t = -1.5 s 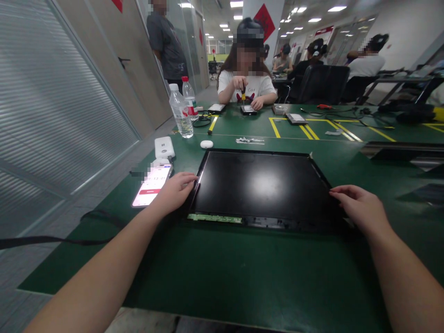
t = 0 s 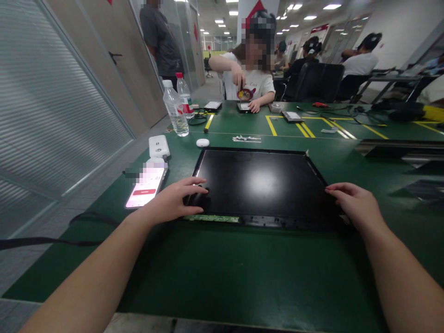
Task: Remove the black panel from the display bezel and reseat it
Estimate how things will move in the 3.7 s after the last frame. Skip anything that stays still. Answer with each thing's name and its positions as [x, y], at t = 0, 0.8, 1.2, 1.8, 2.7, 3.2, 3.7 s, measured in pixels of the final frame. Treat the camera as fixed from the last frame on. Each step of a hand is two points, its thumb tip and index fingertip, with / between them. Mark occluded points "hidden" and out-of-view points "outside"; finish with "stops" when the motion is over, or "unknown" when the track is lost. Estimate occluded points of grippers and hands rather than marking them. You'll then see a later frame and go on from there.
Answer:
left hand: [204, 210]/[208, 195] [194, 187]/[192, 182] [192, 187]/[196, 183] [193, 183]/[193, 171] [195, 180]/[199, 170] [194, 177]/[199, 176] [200, 182]/[199, 168]

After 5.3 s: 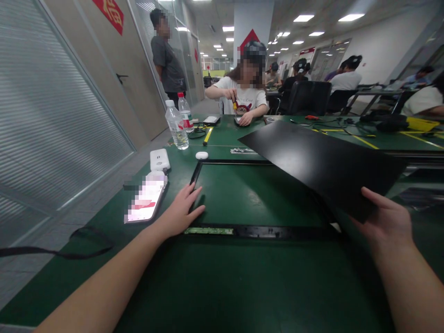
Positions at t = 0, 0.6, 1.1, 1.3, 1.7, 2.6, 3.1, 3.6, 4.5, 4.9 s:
thin black display panel: [323, 165] [346, 166] [351, 179] [351, 180] [351, 179] [341, 166] [301, 166] [271, 183] [248, 181] [250, 183]
left hand: [205, 205]/[203, 187] [204, 211]/[205, 196] [204, 210]/[204, 195] [204, 210]/[204, 195] [205, 211]/[204, 195] [204, 211]/[204, 196] [192, 186]/[198, 183] [169, 181]/[181, 175] [171, 185]/[181, 162] [181, 192]/[191, 172]
right hand: [356, 191]/[356, 178] [351, 195]/[355, 188] [349, 200]/[349, 190] [349, 200]/[343, 187] [349, 201]/[344, 191] [357, 193]/[363, 185] [365, 197]/[371, 185] [349, 202]/[350, 190] [325, 200]/[323, 187] [321, 199]/[322, 188]

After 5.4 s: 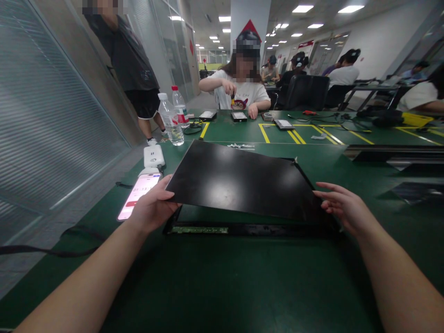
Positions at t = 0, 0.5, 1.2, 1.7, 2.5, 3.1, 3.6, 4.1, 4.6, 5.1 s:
left hand: [176, 193]/[185, 176] [177, 194]/[184, 176] [180, 196]/[185, 180] [184, 185]/[185, 180] [190, 188]/[190, 179] [190, 190]/[190, 179] [192, 191]/[190, 183] [193, 191]/[190, 182] [192, 191]/[192, 181] [189, 188]/[190, 175]
right hand: [316, 194]/[316, 185] [317, 193]/[316, 187] [316, 193]/[314, 189] [313, 194]/[311, 191] stops

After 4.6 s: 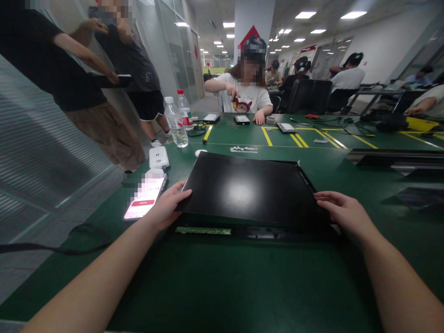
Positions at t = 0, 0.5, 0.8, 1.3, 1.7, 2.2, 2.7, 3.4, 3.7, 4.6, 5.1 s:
left hand: [196, 192]/[195, 182] [193, 189]/[194, 177] [194, 189]/[194, 183] [194, 197]/[193, 188] [195, 197]/[193, 189] [196, 199]/[196, 190] [197, 196]/[195, 187] [197, 199]/[196, 191] stops

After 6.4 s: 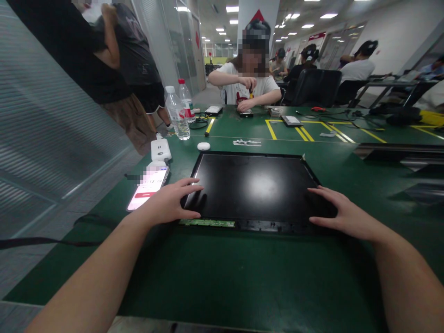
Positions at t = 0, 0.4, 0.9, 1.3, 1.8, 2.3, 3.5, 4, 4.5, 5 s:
left hand: [199, 215]/[204, 189] [199, 214]/[205, 191] [199, 214]/[205, 196] [199, 212]/[204, 194] [188, 188]/[193, 180] [189, 188]/[195, 182] [189, 188]/[193, 174] [188, 188]/[191, 184] [188, 182]/[195, 177] [190, 180]/[193, 171]
right hand: [309, 216]/[306, 190] [310, 219]/[306, 192] [309, 219]/[305, 193] [309, 219]/[306, 194] [314, 201]/[310, 191] [318, 200]/[313, 193] [330, 205]/[316, 192] [329, 197]/[325, 191] [330, 200]/[322, 192] [331, 200]/[322, 192]

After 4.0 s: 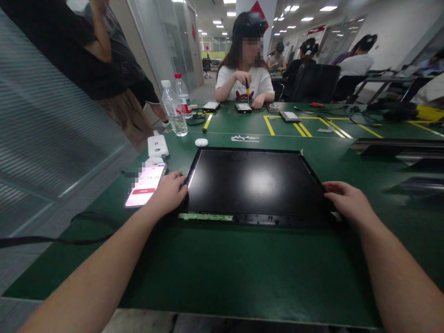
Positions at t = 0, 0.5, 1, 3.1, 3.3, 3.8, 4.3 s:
thin black display panel: [251, 183] [253, 180] [254, 177] [252, 166] [251, 165] [263, 167] [282, 177]
left hand: [186, 185]/[189, 180] [186, 178]/[193, 173] [188, 176]/[191, 167] [196, 177]/[196, 153] [191, 174]/[193, 151] [183, 170]/[191, 152] [184, 165]/[190, 166]
right hand: [325, 192]/[322, 186] [326, 194]/[319, 187] [328, 194]/[319, 187] [320, 184]/[320, 181] [323, 185]/[323, 180] [343, 175]/[329, 180] [346, 185]/[357, 183]

